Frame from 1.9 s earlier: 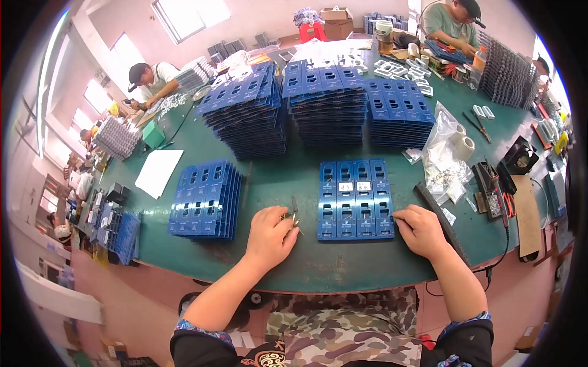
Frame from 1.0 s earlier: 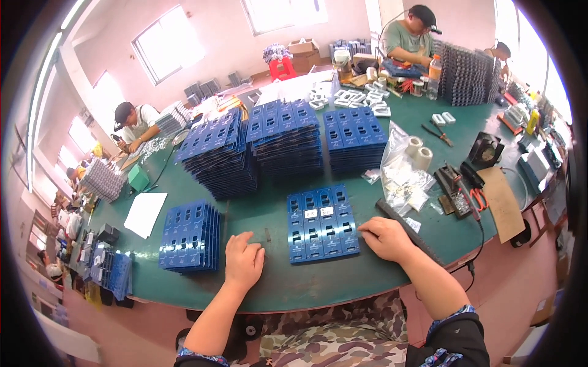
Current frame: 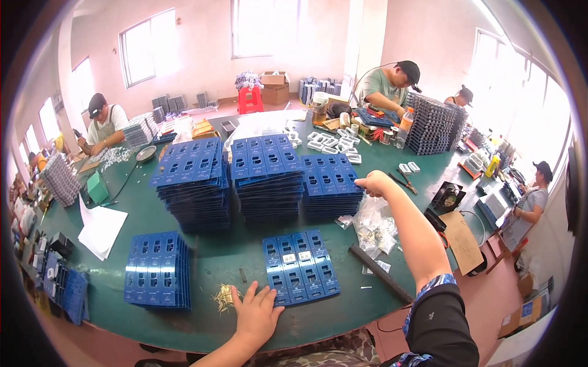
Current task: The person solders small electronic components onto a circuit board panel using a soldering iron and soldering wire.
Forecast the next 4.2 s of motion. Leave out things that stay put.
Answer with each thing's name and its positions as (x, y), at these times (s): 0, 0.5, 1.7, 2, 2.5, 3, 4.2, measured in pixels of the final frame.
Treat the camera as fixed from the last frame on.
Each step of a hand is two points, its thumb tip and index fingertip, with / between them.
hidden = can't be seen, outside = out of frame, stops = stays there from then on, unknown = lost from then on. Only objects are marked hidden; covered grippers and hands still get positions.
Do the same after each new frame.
blue circuit board panel: (330, 174) (330, 168) (302, 266) stops
left hand: (281, 310)/(273, 294) (279, 307)/(266, 294) (279, 292)/(274, 284) (279, 294)/(274, 286) (279, 295)/(274, 285) (279, 296)/(271, 287) (317, 293)/(304, 263)
right hand: (356, 184)/(365, 191) (358, 173)/(360, 179) (336, 278)/(341, 285) (336, 282)/(346, 287) (334, 283)/(345, 285) (331, 283)/(344, 286) (320, 280)/(323, 255)

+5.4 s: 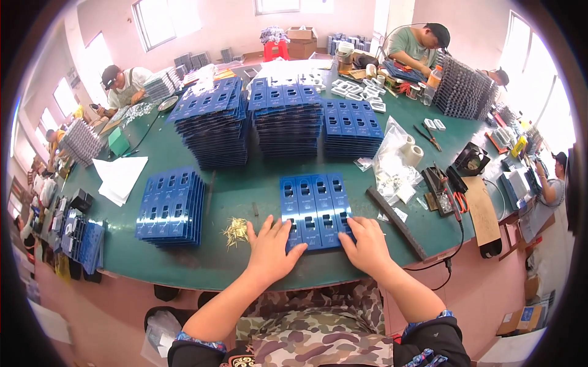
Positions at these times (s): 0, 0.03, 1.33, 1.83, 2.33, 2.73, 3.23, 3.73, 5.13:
blue circuit board panel: (317, 212) (318, 215) (324, 228) stops
thin solder wire: hidden hidden hidden hidden hidden hidden hidden (324, 308) (349, 288)
left hand: (303, 247)/(285, 223) (304, 251)/(286, 226) (322, 278)/(317, 239) (318, 279)/(312, 237) (306, 283)/(296, 247) (295, 287)/(285, 254) (289, 311)/(290, 299) (309, 311)/(306, 307) (329, 298)/(327, 298)
right hand: (343, 238)/(350, 221) (344, 241)/(352, 225) (349, 261)/(353, 231) (340, 270)/(343, 231) (355, 274)/(359, 242) (359, 274)/(363, 246) (362, 304)/(364, 295) (337, 311)/(341, 307) (421, 273)/(422, 273)

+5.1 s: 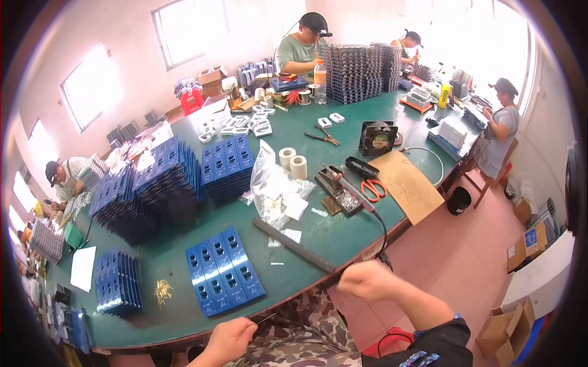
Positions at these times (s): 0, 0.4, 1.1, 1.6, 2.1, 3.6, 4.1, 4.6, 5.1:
grey soldering iron: (356, 195) (359, 197) (314, 264) (330, 278) (367, 229) (375, 223) (368, 213) (392, 234) (365, 240)
thin solder wire: (266, 319) (282, 317) (333, 274) hidden hidden hidden hidden hidden hidden
left hand: (256, 331)/(256, 331) (270, 326)/(273, 324) (327, 274)/(336, 274) (333, 294)/(342, 297) (285, 328)/(288, 326) stops
right hand: (342, 285)/(345, 283) (366, 212)/(373, 205) (342, 311)/(347, 308) (337, 304)/(349, 266) (367, 234)/(370, 223) (386, 224)/(384, 229) (375, 209)/(373, 222) (409, 234)/(403, 238) (368, 248)/(368, 236)

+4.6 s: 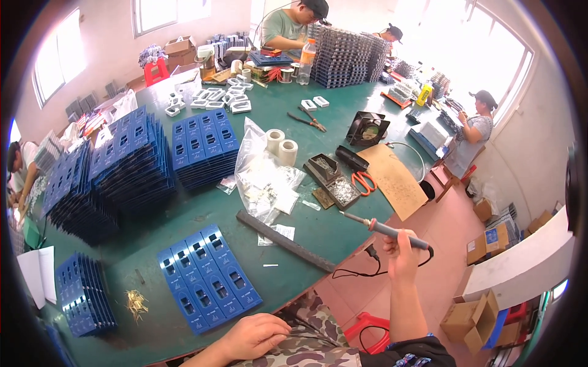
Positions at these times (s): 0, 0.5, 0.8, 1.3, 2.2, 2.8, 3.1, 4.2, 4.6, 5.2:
grey soldering iron: (388, 231) (364, 237) (344, 236) (387, 257) (338, 241) (315, 255) (312, 266) (305, 278) stops
thin solder wire: hidden hidden hidden hidden (222, 298) (235, 280) (236, 279) stops
left hand: (285, 338)/(286, 334) (285, 337)/(286, 333) (284, 336)/(286, 332) (284, 336)/(286, 332) (213, 310)/(214, 301) (223, 293)/(228, 283) stops
right hand: (401, 231)/(393, 234) (361, 244)/(364, 232) (349, 247)/(343, 243) (393, 270)/(402, 256) (352, 254)/(350, 234) (310, 262)/(315, 249) (304, 269)/(311, 258) (296, 285)/(300, 274) stops

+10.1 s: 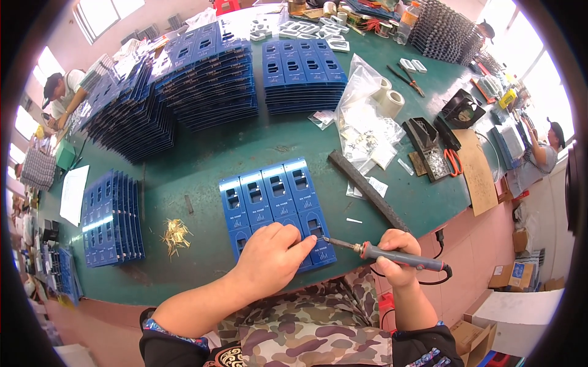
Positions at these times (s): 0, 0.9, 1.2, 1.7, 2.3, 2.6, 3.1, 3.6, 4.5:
grey soldering iron: (386, 254) (354, 257) (371, 242) (364, 247) (364, 247) (365, 248) (365, 249) (364, 251) (371, 256)
thin solder wire: (321, 238) (316, 267) (287, 233) (290, 233) (290, 234) (291, 236) (291, 236) (291, 236) (296, 243)
left hand: (298, 251)/(313, 242) (296, 276)/(302, 268) (269, 247)/(277, 237) (271, 248)/(279, 238) stops
right hand: (377, 261)/(384, 249) (334, 263)/(339, 244) (364, 247)/(363, 231) (355, 252)/(358, 240) stops

